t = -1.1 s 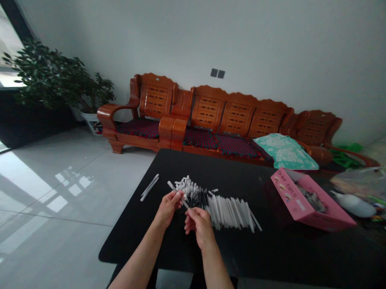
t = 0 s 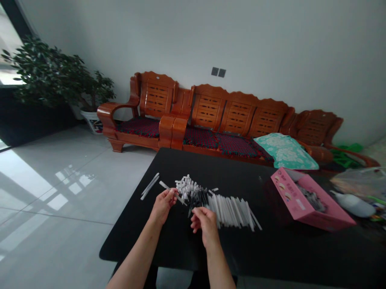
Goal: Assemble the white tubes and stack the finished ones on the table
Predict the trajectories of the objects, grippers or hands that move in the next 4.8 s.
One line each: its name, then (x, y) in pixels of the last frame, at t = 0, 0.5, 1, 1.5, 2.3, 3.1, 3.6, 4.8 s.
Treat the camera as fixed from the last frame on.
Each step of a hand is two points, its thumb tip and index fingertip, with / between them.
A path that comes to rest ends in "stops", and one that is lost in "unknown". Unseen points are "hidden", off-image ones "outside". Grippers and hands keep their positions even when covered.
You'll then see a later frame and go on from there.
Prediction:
white pen tube: (173, 193) (170, 193) (158, 188) (192, 208) (189, 205) (230, 210) (224, 208) hidden
white pen tube: (151, 188) (151, 188) (151, 188) (151, 188) (151, 188) (151, 188) (154, 187) (184, 196)
left hand: (177, 190)/(178, 191) (178, 191)/(178, 192) (162, 183)/(164, 183) (194, 203)/(194, 204) (178, 185)/(179, 186) (178, 193)/(179, 188) (154, 191)/(155, 188) (185, 192)/(188, 193)
right hand: (194, 207)/(193, 213) (195, 208)/(193, 205) (204, 209)/(200, 214) (197, 202)/(190, 212) (190, 209)/(186, 219) (229, 206)/(228, 208) (223, 202)/(221, 203) (197, 201)/(191, 209)

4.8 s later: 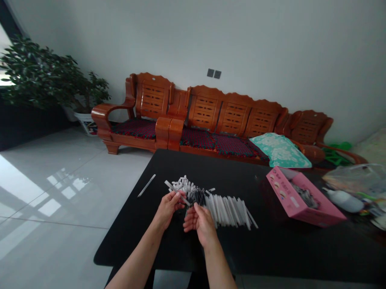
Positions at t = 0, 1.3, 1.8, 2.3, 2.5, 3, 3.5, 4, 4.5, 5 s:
white pen tube: (179, 197) (182, 200) (181, 199) (181, 199) (171, 190) (169, 192) (158, 188) (175, 196) (183, 212) (184, 220)
thin pen refill: hidden hidden hidden hidden (190, 208) (198, 209) hidden hidden hidden hidden
small white pen cap: hidden hidden hidden hidden hidden hidden hidden hidden (176, 195) (155, 187)
left hand: (182, 193)/(185, 194) (181, 193)/(184, 196) (181, 193)/(184, 196) (180, 191)/(182, 194) (175, 189)/(177, 191) (174, 192)/(175, 193) (163, 185)/(164, 186) (180, 197)/(182, 197) (178, 193)/(183, 194) (159, 182)/(161, 184)
right hand: (194, 202)/(188, 210) (188, 206)/(186, 213) (191, 204)/(186, 212) (188, 208)/(186, 214) (195, 206)/(194, 211) (203, 209)/(201, 210) (197, 211)/(194, 218) (217, 208)/(215, 211) (189, 211)/(179, 221) (182, 219)/(180, 232)

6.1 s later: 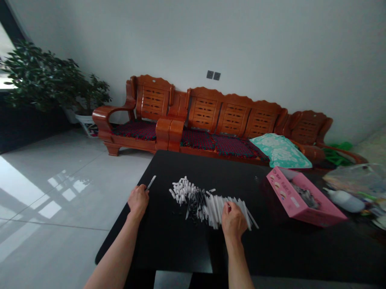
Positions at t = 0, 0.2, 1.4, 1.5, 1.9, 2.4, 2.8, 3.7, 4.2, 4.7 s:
white pen tube: (149, 185) (166, 186) (184, 196) (184, 196) (183, 196) (182, 196) (181, 196) (175, 192) (161, 185) (188, 203)
thin pen refill: hidden hidden hidden hidden hidden hidden hidden (184, 208) (203, 211) hidden
left hand: (148, 190)/(147, 187) (166, 190)/(168, 188) (185, 197)/(186, 197) (185, 196)/(186, 197) (185, 197)/(186, 197) (185, 197)/(185, 196) (184, 198)/(185, 197) (181, 197)/(180, 197) (168, 190)/(167, 187) (188, 201)/(190, 197)
right hand: (228, 204)/(228, 204) (205, 205)/(201, 208) (187, 207)/(185, 216) (190, 204)/(184, 214) (189, 205)/(185, 214) (186, 207)/(185, 212) (189, 206)/(183, 214) (186, 208)/(183, 211) (207, 213)/(204, 218) (192, 207)/(187, 216)

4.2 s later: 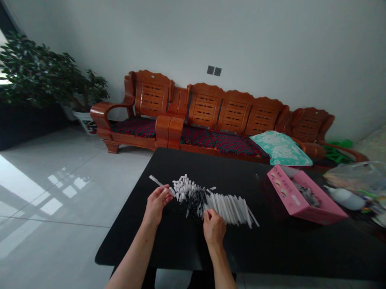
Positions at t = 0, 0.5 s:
white pen tube: (162, 185) (188, 205)
left hand: (168, 188)/(168, 186) (189, 200)/(190, 195)
right hand: (208, 211)/(205, 216) (193, 206)/(188, 214)

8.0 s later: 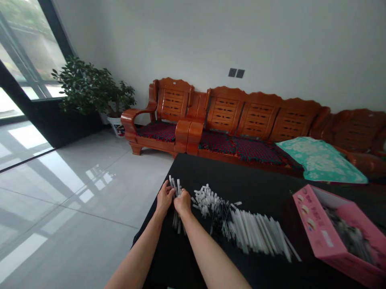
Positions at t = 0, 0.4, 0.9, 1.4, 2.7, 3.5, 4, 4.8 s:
left hand: (175, 188)/(170, 180) (175, 187)/(173, 180) (176, 194)/(177, 185) (174, 195)/(176, 188) (208, 208)/(210, 208) (210, 210)/(210, 212) stops
right hand: (176, 196)/(176, 193) (178, 194)/(185, 186) (189, 199)/(188, 187) (194, 218)/(192, 220) (217, 219)/(208, 229) (217, 223)/(210, 231) (215, 223)/(208, 231) (214, 225)/(208, 232)

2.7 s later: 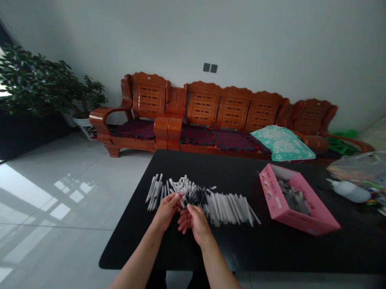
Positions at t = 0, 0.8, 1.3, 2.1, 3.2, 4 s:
white pen tube: (179, 197) (180, 198) (180, 199) (180, 200) (173, 192) (181, 200)
thin pen refill: hidden hidden hidden hidden (186, 211) (203, 207)
right hand: (188, 203)/(182, 212) (188, 206)/(183, 214) (187, 206)/(182, 215) (186, 208)/(182, 215) (186, 211)/(184, 220) (205, 207)/(205, 212)

